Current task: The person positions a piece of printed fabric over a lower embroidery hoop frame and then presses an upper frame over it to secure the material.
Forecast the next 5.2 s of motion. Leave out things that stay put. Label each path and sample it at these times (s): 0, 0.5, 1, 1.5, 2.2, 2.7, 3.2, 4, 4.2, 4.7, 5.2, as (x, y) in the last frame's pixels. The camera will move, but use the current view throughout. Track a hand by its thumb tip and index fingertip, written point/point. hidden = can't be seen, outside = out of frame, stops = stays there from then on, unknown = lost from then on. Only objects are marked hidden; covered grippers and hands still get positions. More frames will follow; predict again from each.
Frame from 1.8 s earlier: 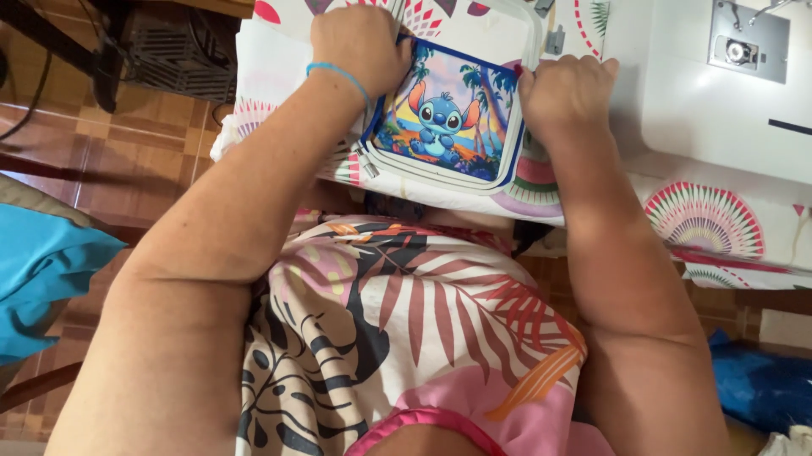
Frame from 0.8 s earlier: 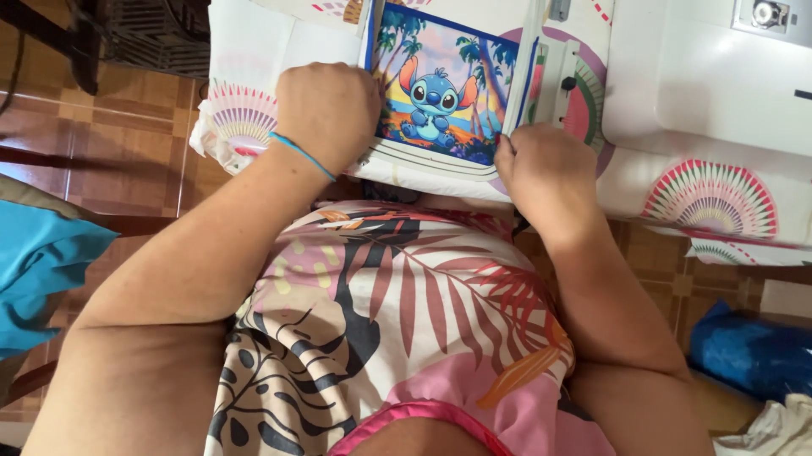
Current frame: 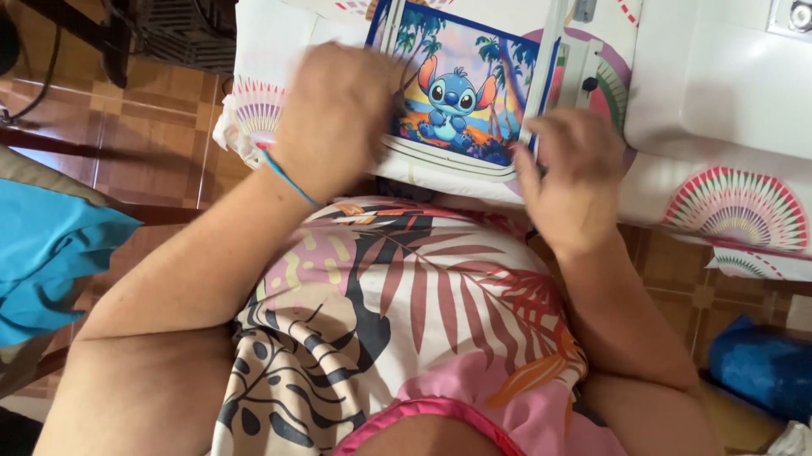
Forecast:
light gray embroidery hoop: (469, 61) (466, 60) (462, 58) (472, 53) (475, 47) (475, 49) (474, 32) (466, 32) (469, 31) (460, 41) (451, 44)
blue Stitch printed fabric: (459, 86) (456, 81) (453, 77) (457, 89) (459, 84) (465, 82) (472, 59) (461, 62) (461, 62) (448, 72) (447, 83)
gray hoop clip: (584, 9) (584, 9) (584, 9) (584, 9) (584, 9) (584, 9) (584, 9) outside outside (500, 14) (356, 83)
left hand: (387, 117)/(401, 97) (422, 174)/(425, 136) (429, 152)/(422, 107) (394, 39)/(383, 31) outside (407, 8)/outside outside (394, 98)/(384, 67) (395, 100)/(373, 68) (388, 87)/(371, 97) (382, 98)/(342, 73)
right hand: (511, 150)/(525, 138) (462, 188)/(450, 154) (451, 142)/(423, 108) (436, 86)/(423, 29) (431, 87)/(420, 22) (428, 83)/(423, 24) (443, 108)/(417, 81) outside outside (445, 5)/outside (392, 61)/(349, 59)

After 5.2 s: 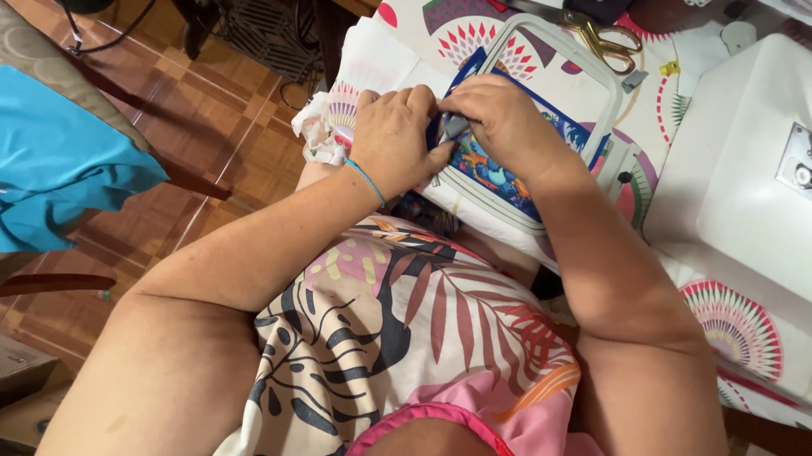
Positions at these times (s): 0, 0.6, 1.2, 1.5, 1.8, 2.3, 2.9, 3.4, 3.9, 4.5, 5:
gray hoop clip: (454, 127) (460, 137) (482, 91) (443, 94) (449, 108) (451, 109) (449, 118) (449, 118) (448, 110) (448, 108) (446, 117)
right hand: (472, 118)/(438, 105) (478, 150)/(454, 115) (495, 101)/(484, 87) (463, 99)/(451, 89) (469, 115)/(441, 103) (461, 104)/(442, 103) (475, 112)/(438, 96) (485, 120)/(437, 92) (455, 112)/(436, 93) (445, 108)/(441, 92) (445, 107)/(436, 96)

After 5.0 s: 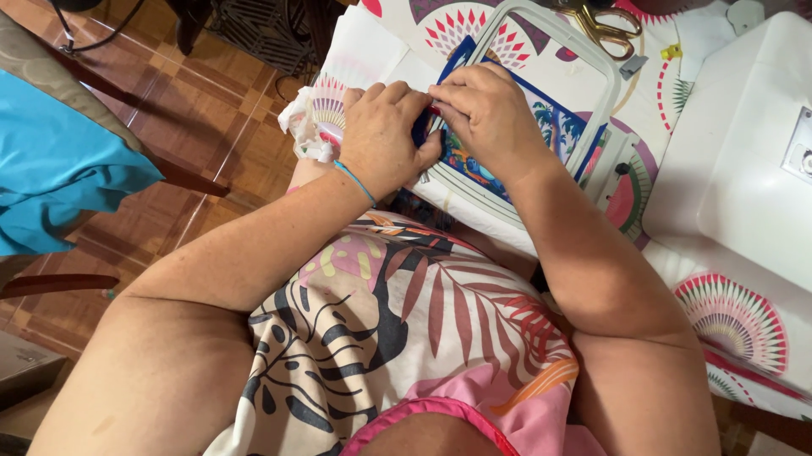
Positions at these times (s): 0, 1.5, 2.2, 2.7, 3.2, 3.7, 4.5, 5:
light gray embroidery hoop: (520, 110) (517, 111) (518, 108) (521, 122) (507, 129) (508, 134) (508, 125) (504, 121)
blue Stitch printed fabric: (513, 134) (513, 135) (504, 131) (505, 144) (488, 147) (487, 144) (486, 141) (483, 137)
gray hoop clip: (435, 111) (433, 116) (438, 106) (450, 93) stops
left hand: (434, 131)/(423, 110) (432, 134)/(423, 109) (430, 130)/(423, 107) (434, 141)/(430, 96) (417, 127)/(416, 83) (529, 261)/(513, 214) (535, 241)/(525, 215) (527, 234)/(514, 234)
right hand: (435, 101)/(426, 89) (469, 122)/(422, 88) (467, 100)/(432, 75) outside/(568, 426) (599, 251)/(597, 234) (546, 210)/(534, 202) (538, 211)/(535, 206) (540, 204)/(539, 207)

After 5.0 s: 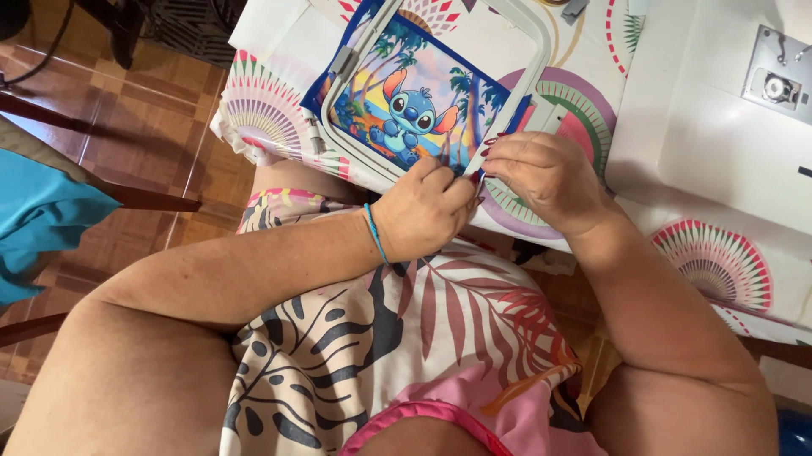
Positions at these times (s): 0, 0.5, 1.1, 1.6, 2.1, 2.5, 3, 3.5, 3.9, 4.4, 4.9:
gray hoop clip: (574, 8) (574, 8) (574, 8) (571, 3) (571, 30) (550, 61) (522, 104) (489, 153) hidden hidden hidden
left hand: (475, 200)/(464, 201) (480, 199)/(477, 185) (474, 206)/(486, 179) (466, 205)/(492, 180) (467, 203)/(491, 179) (471, 198)/(493, 176) (473, 186)/(486, 170) (473, 185)/(484, 169) (467, 191)/(480, 162) (479, 199)/(500, 133) (477, 192)/(500, 136)
right hand: (488, 166)/(488, 168) (482, 198)/(484, 151) (485, 187)/(489, 153) (577, 14)/outside (591, 42)/(581, 50) (604, 89)/(583, 76) (480, 139)/(482, 122) (509, 146)/(483, 138) (506, 143)/(481, 137) (511, 146)/(480, 139) (503, 147)/(482, 138)

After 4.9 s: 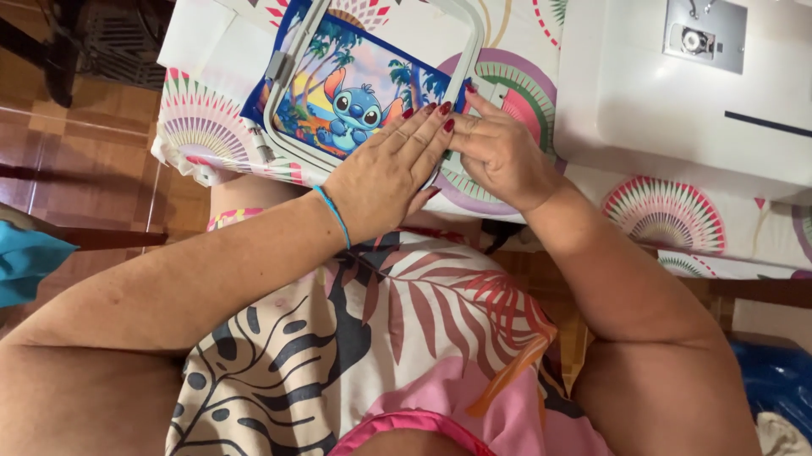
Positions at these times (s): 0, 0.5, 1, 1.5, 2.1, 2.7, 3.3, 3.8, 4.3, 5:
light gray embroidery hoop: (376, 79) (372, 89) (366, 84) (377, 97) (391, 103) (388, 99) (382, 106) (390, 92) (395, 94) (408, 108)
blue Stitch printed fabric: (359, 96) (357, 107) (351, 103) (366, 126) (377, 128) (370, 124) (370, 127) (377, 118) (381, 119) (402, 136)
left hand: (439, 189)/(450, 131) (440, 194)/(449, 133) (434, 206)/(442, 133) (278, 136)/(262, 67) (326, 155)/(302, 90) (422, 176)/(431, 119) (427, 153)/(421, 78) (429, 132)/(428, 52) (312, 154)/(285, 80) (335, 206)/(312, 132)
right hand: (455, 142)/(434, 136) (452, 139)/(431, 141) (461, 145)/(427, 138) (505, 186)/(500, 159) (516, 190)/(512, 180) (507, 190)/(502, 178) (499, 189)/(493, 179) (506, 181)/(504, 172) (476, 202)/(496, 150) (510, 186)/(510, 153)

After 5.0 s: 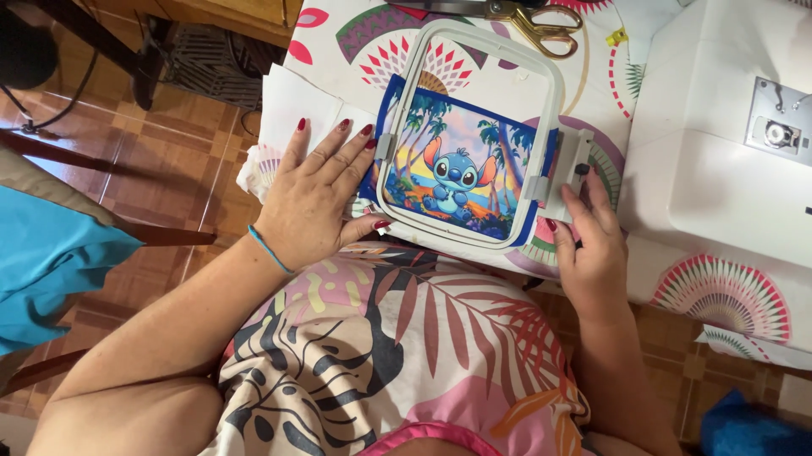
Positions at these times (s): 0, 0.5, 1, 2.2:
left hand: (387, 223)/(374, 149) (385, 215)/(370, 140) (449, 221)/(451, 154) (418, 73)/(391, 86)
right hand: (561, 223)/(566, 190) (562, 222)/(567, 188) (504, 222)/(511, 184) (536, 124)/(556, 149)

